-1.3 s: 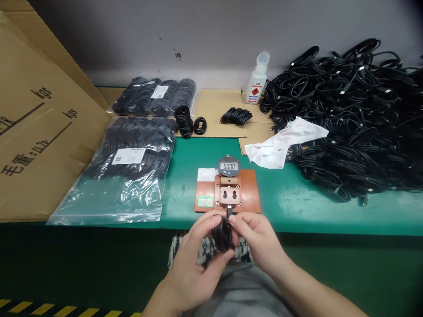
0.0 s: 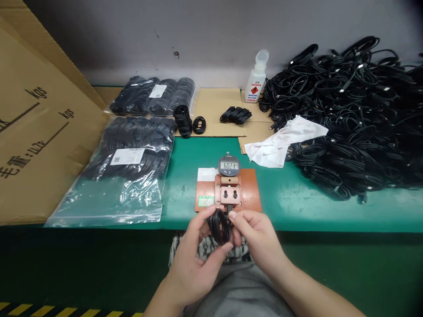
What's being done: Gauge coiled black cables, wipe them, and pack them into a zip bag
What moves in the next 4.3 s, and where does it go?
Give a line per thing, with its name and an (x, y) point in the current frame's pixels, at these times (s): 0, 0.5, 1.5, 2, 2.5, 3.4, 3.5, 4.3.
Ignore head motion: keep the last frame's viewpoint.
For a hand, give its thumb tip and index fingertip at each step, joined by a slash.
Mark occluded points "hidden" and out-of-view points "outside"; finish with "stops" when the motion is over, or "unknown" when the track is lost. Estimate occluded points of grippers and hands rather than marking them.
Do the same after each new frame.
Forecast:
coiled black cable: (219, 226) (220, 226) (221, 238) (224, 240) (212, 227) (198, 121) stops
coiled black cable: (227, 114) (227, 114) (227, 114) (227, 114) (227, 114) (227, 114) (227, 114) (209, 121)
left hand: (223, 243)/(212, 211) (223, 241)/(212, 209) (229, 255)/(213, 217) (233, 259)/(216, 215) (221, 242)/(201, 200) (203, 125)/(199, 119) (205, 126)/(200, 120) (208, 123)/(211, 132)
right hand: (229, 210)/(238, 244) (228, 210)/(239, 244) (235, 233)/(230, 247) (237, 242)/(228, 234) (240, 223)/(239, 226) (251, 142)/(248, 147) (251, 142)/(248, 147) (256, 140)/(253, 145)

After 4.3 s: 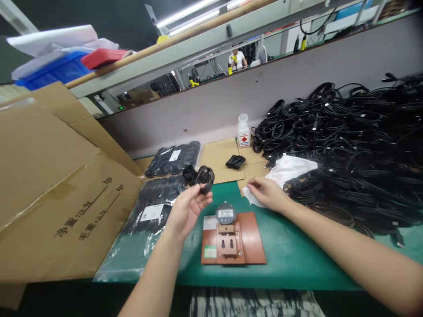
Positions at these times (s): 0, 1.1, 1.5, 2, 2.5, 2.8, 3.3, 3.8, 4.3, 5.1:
coiled black cable: (205, 180) (235, 306) (236, 309) outside (239, 313) outside (234, 298) (233, 290) (233, 288) (232, 281)
left hand: (203, 184)/(208, 187) (231, 301)/(241, 296) (232, 296)/(236, 298) (232, 307)/(241, 306) (243, 313)/(244, 313) (234, 304)/outside (233, 286)/(241, 305) (234, 282)/(241, 297) (232, 279)/(241, 296) (231, 272)/(243, 285)
right hand: (248, 185)/(248, 189) (236, 307)/outside (236, 294)/outside (230, 294)/(242, 314) (231, 295)/(240, 314) (228, 279)/(245, 304) (236, 280)/(228, 279) (240, 278)/(224, 268) (240, 276)/(224, 266) (239, 271)/(224, 262)

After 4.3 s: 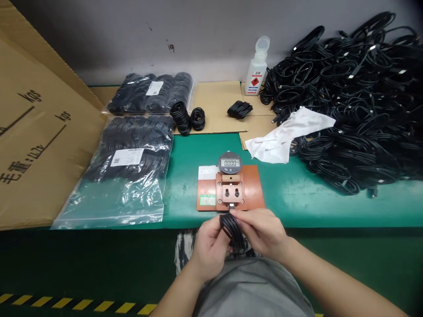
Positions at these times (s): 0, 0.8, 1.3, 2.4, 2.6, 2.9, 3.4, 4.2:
coiled black cable: (231, 231) (231, 225) (231, 226) (242, 246) (246, 242) (238, 242) (237, 244) (232, 234)
left hand: (231, 223)/(236, 236) (232, 218)/(239, 228) (232, 219)/(239, 227) (235, 237)/(241, 250) (247, 263)/(238, 223) (251, 261)/(235, 217) (255, 264)/(236, 215) (244, 251)/(241, 228)
right hand: (242, 221)/(226, 213) (242, 217)/(229, 210) (241, 217)/(228, 210) (243, 227)/(241, 228) (244, 225)/(243, 235) (242, 230)/(243, 239) (241, 226)/(245, 241) (242, 234)/(238, 227)

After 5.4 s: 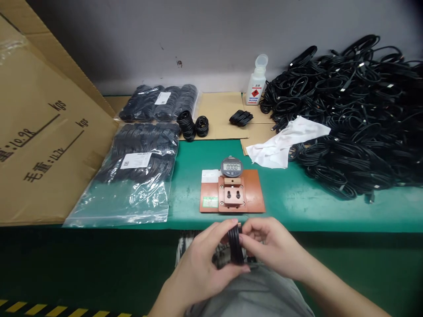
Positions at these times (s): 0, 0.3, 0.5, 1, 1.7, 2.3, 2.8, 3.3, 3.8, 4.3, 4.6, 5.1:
coiled black cable: (235, 244) (229, 233) (226, 231) (225, 225) (226, 221) (227, 232) (231, 239) (205, 111) hidden hidden hidden (206, 119)
coiled black cable: (236, 117) (236, 117) (236, 117) (236, 117) (236, 117) (236, 117) (236, 117) (236, 117) (236, 117) (238, 114) (232, 102) (216, 223)
left hand: (245, 267)/(237, 222) (237, 248)/(224, 212) (235, 246)/(222, 211) (235, 240)/(223, 204) (235, 238)/(223, 200) (233, 247)/(223, 209) (241, 259)/(222, 210) (207, 128)/(200, 102) (228, 117)/(226, 107) (241, 112)/(237, 108) (230, 108)/(231, 112) (220, 246)/(224, 238)
right hand: (233, 236)/(244, 246) (230, 216)/(241, 230) (228, 213)/(239, 231) (229, 209)/(238, 228) (229, 206)/(238, 225) (230, 215)/(238, 231) (243, 236)/(233, 231) (268, 199)/(262, 202) (271, 197)/(263, 202) (275, 193)/(266, 202) (274, 194)/(266, 202) (241, 235)/(234, 236)

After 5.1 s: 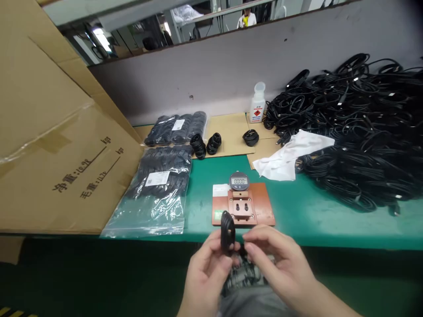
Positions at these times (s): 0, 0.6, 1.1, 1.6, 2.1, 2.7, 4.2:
coiled black cable: (227, 233) (233, 243) (234, 248) (241, 254) (244, 249) (242, 255) (234, 231)
left hand: (231, 254)/(235, 247) (236, 254)/(236, 239) (244, 246)/(244, 244) (248, 266)/(248, 247) (256, 274)/(249, 245) (254, 281)/(236, 230) (242, 245)/(224, 211)
right hand: (249, 244)/(243, 245) (244, 245)/(243, 247) (240, 245)/(237, 239) (245, 235)/(247, 238) (243, 241)/(248, 244) (240, 244)/(246, 260) (237, 215)/(249, 243)

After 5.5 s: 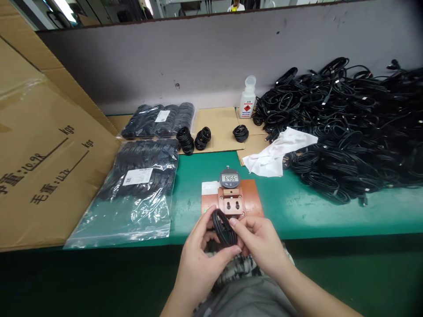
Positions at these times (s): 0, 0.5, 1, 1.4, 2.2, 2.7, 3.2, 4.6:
coiled black cable: (224, 229) (226, 234) (228, 240) (225, 234) stops
left hand: (233, 244)/(215, 207) (234, 250)/(216, 211) (236, 258)/(220, 214) (233, 252)/(216, 211) (235, 246)/(214, 209) (234, 245)/(214, 209) (235, 247)/(214, 214) (236, 246)/(215, 213)
right hand: (229, 216)/(240, 242) (229, 221)/(239, 244) (228, 229)/(242, 249) (230, 222)/(241, 246) (229, 214)/(243, 241) stops

